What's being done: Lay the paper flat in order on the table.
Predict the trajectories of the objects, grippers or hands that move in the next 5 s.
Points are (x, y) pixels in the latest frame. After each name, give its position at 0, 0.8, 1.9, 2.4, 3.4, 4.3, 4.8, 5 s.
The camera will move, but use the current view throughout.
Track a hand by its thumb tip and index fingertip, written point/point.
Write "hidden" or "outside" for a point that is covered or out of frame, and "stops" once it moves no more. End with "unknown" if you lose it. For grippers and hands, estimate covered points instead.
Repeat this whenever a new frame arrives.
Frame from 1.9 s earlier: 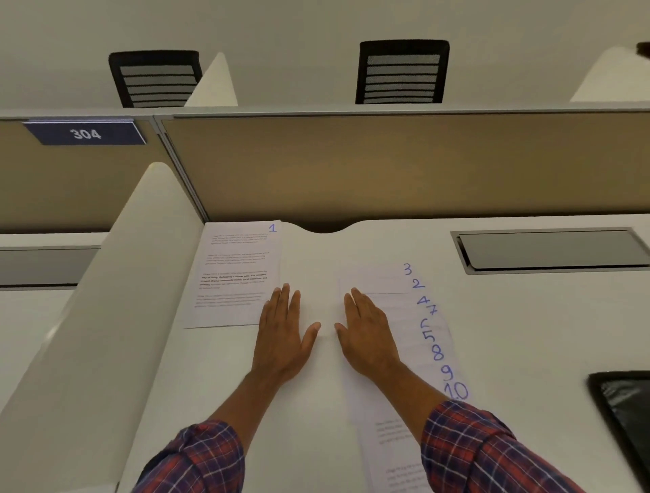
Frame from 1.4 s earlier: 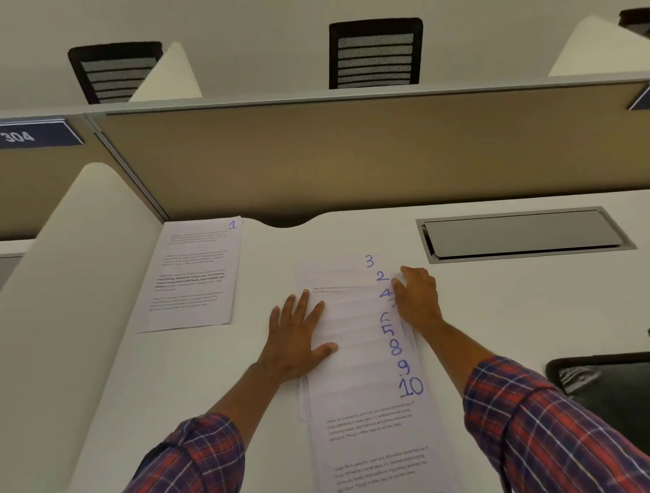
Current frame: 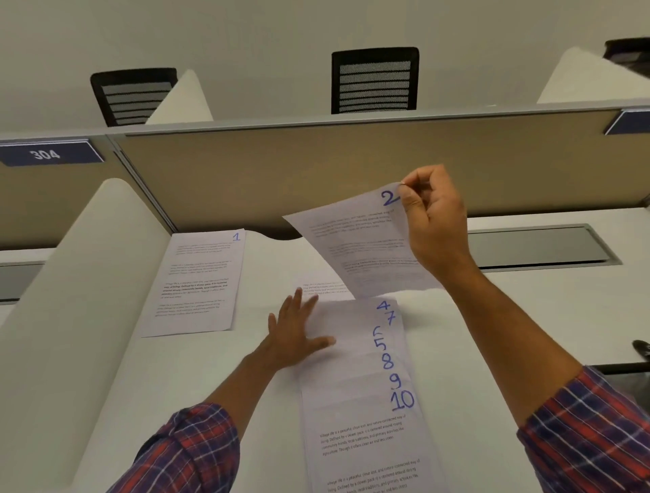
printed sheet numbered 2: (368, 244) (279, 263) (279, 274) stops
printed sheet numbered 3: (323, 288) (323, 288) (323, 288) (344, 282) (361, 268) (365, 258) stops
printed sheet numbered 5: (352, 345) (352, 345) (352, 345) (352, 345) (352, 345) (352, 345) (352, 345) (369, 354)
printed sheet numbered 8: (350, 363) (350, 363) (350, 363) (350, 363) (350, 363) (350, 363) (350, 363) (377, 373)
left hand: (339, 336)/(315, 294) (228, 277)/(232, 277) (270, 315)/(263, 298) (268, 316)/(263, 293) (362, 347)/(352, 314) (358, 289)/(343, 270) (372, 368)/(353, 330) (386, 412)/(361, 355)
right hand: (406, 184)/(406, 186) (323, 279)/(324, 276) (309, 275)/(323, 272) (376, 271)/(385, 267) (397, 233)/(399, 240) (395, 256)/(402, 257) (417, 308)/(425, 301) (421, 332)/(430, 322)

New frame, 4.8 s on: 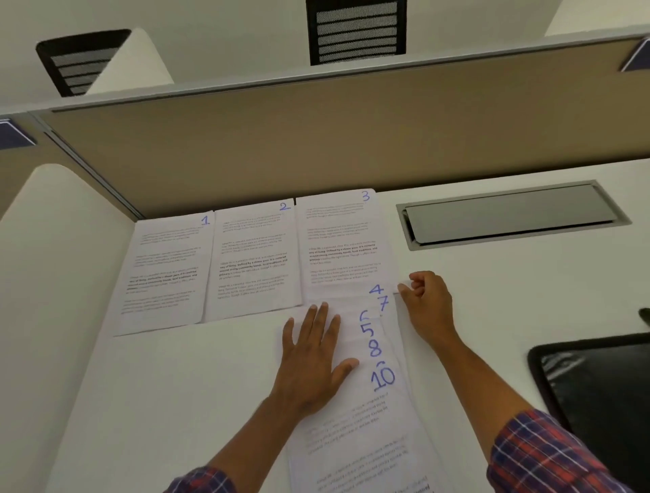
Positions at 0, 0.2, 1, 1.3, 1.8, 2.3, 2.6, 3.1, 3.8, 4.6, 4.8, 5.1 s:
printed sheet numbered 4: (345, 291) (345, 291) (345, 291) (351, 294) (357, 294) (433, 298) (501, 279) (471, 207) (475, 217) (451, 229) (444, 228) (444, 228)
printed sheet numbered 5: (350, 329) (352, 338) (365, 343) stops
printed sheet numbered 6: (348, 316) (332, 322) (352, 334) stops
printed sheet numbered 8: (355, 349) (359, 359) (371, 367) stops
left hand: (353, 358)/(333, 317) (368, 404)/(341, 344) (374, 368)/(353, 312) (375, 357)/(354, 309) (389, 363)/(362, 315) (398, 361)/(368, 316) (415, 320)/(370, 288) (421, 224)/(423, 224) (388, 261)/(373, 245) (389, 266)/(371, 247) (393, 266)/(375, 245) (392, 295)/(368, 272)
right hand: (403, 288)/(412, 280) (407, 315)/(417, 303) (398, 295)/(400, 284) (391, 287)/(393, 285) (395, 276)/(396, 281) (454, 211)/(457, 220) (537, 175)/(547, 180) (582, 168)/(581, 155) (510, 242)/(507, 243) (486, 248)/(495, 248) (485, 259)/(503, 248) (483, 287)/(506, 267)

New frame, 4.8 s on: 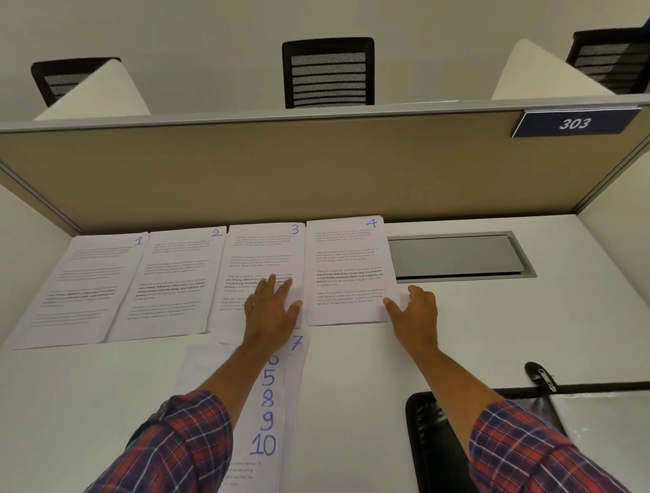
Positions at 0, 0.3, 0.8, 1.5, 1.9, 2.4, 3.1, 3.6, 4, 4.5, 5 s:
printed sheet numbered 5: (265, 378) (265, 378) (265, 378) (243, 374) (248, 377) (293, 393) (433, 310) (455, 263) (454, 252) (444, 267) (441, 267)
left hand: (297, 300)/(286, 278) (283, 329)/(272, 304) (227, 399)/(222, 362) (214, 430)/(214, 386) (211, 433)/(211, 390) (226, 407)/(218, 363) (378, 323)/(382, 319) (425, 281)/(411, 262) (455, 304)/(430, 277) (454, 315)/(425, 285) (454, 327)/(426, 289)
right hand: (386, 300)/(409, 290) (378, 328)/(405, 310) (311, 380)/(324, 358) (277, 373)/(278, 379) (282, 345)/(284, 352) (341, 326)/(341, 335) (539, 312)/(537, 304) (526, 304)/(519, 309) (502, 280)/(497, 284) (484, 285)/(488, 286) (478, 316)/(506, 294)

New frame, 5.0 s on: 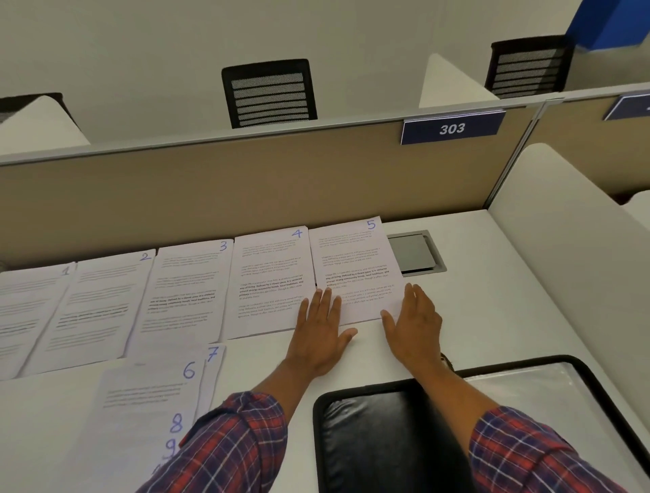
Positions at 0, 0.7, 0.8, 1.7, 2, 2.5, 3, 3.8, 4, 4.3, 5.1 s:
printed sheet numbered 6: (147, 388) (147, 388) (147, 388) (147, 388) (144, 392) (122, 405) (163, 393) (371, 320) (398, 299) (435, 269) (446, 264)
left hand: (353, 326)/(335, 293) (241, 416)/(233, 363) (212, 425)/(206, 373) outside/(118, 441) outside/(121, 440) outside/(119, 445) (129, 459)/(132, 421) (319, 335)/(325, 334) (356, 310)/(361, 307) (409, 289)/(383, 262) (458, 313)/(432, 286)
right hand: (384, 313)/(410, 290) (276, 405)/(303, 360) (251, 415)/(278, 370) (171, 434)/(195, 409) (182, 396)/(186, 410) (154, 379)/(151, 393) (199, 353)/(201, 364) (439, 345)/(435, 343) (472, 341)/(465, 344) (501, 298)/(492, 300) (490, 276)/(498, 271)

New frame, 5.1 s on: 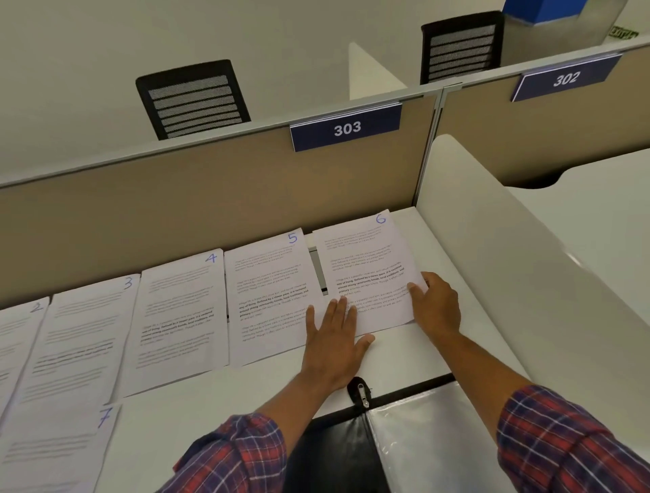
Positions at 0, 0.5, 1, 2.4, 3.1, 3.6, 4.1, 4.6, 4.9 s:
printed sheet numbered 7: (56, 452) (56, 452) (56, 452) (56, 452) (50, 457) (20, 468) outside outside outside
left hand: (370, 334)/(350, 302) (369, 334)/(348, 297) (316, 384)/(294, 333) outside outside outside outside outside outside
right hand: (410, 284)/(421, 276) (388, 320)/(406, 297) (341, 369)/(365, 329) outside/(91, 488) (69, 467)/(114, 434) (56, 463)/(60, 472) outside outside outside

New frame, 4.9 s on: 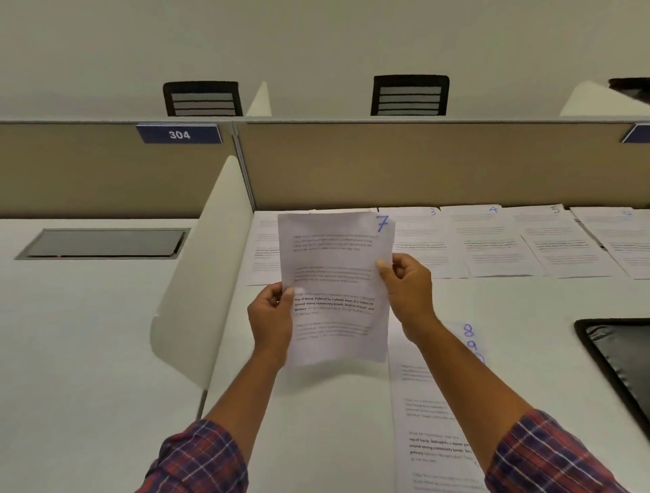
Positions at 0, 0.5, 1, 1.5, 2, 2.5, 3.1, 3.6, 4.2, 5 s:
printed sheet numbered 7: (336, 287) (289, 318) (274, 319) stops
printed sheet numbered 8: (457, 330) (457, 330) (457, 330) (457, 330) (457, 330) (457, 330) (433, 327) (502, 317) (498, 259) (391, 282)
left hand: (293, 290)/(294, 290) (262, 327)/(246, 306) (281, 353)/(261, 326) (280, 355)/(262, 330) (295, 353)/(277, 328) (403, 365)/(381, 331) (450, 394)/(422, 348) (458, 395)/(430, 349) (467, 287)/(447, 274) (382, 308)/(358, 283)
right hand: (382, 261)/(379, 262) (323, 320)/(317, 327) (304, 318)/(305, 323) (303, 337)/(315, 325) (319, 358)/(330, 325) (434, 349)/(447, 325) (470, 334)/(474, 326) (529, 277)/(534, 289) (601, 208)/(588, 209) (434, 295)/(428, 297)

